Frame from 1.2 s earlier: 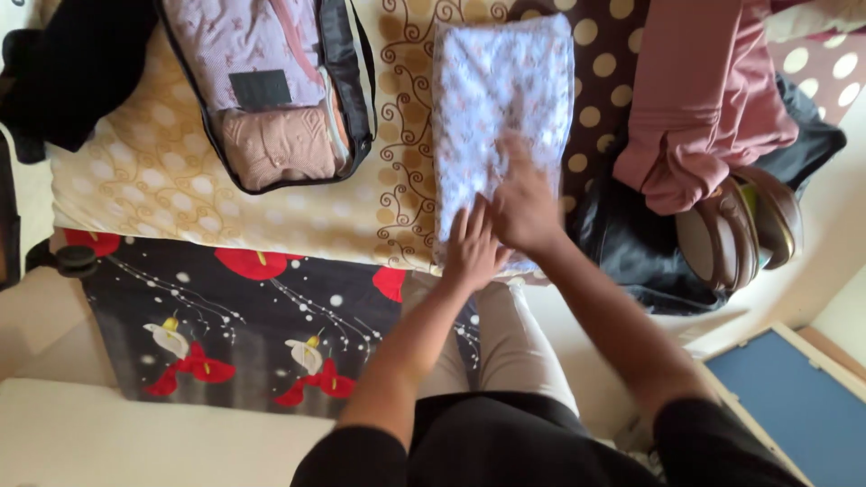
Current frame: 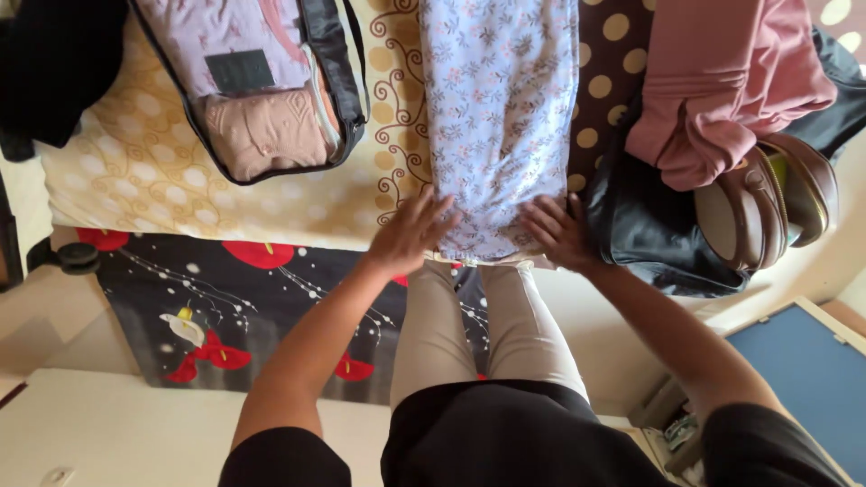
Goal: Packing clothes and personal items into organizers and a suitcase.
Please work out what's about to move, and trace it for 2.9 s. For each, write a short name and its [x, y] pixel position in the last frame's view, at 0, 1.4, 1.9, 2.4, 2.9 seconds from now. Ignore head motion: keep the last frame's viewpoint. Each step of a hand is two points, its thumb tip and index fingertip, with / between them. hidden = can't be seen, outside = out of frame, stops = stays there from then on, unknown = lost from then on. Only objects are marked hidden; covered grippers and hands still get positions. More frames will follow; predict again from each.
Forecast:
lavender floral garment: [499, 115] [495, 53] [502, 70] outside outside
dusty pink garment: [724, 78] [724, 78] [724, 78] [724, 78] [649, 136]
left hand: [430, 244]/[462, 222] [482, 63]/[471, 15] [460, 59]/[400, 36] outside [609, 182]/[572, 114]
right hand: [543, 228]/[527, 215] [485, 67]/[496, 15] [541, 72]/[623, 42] [705, 27]/outside [644, 243]/[674, 184]

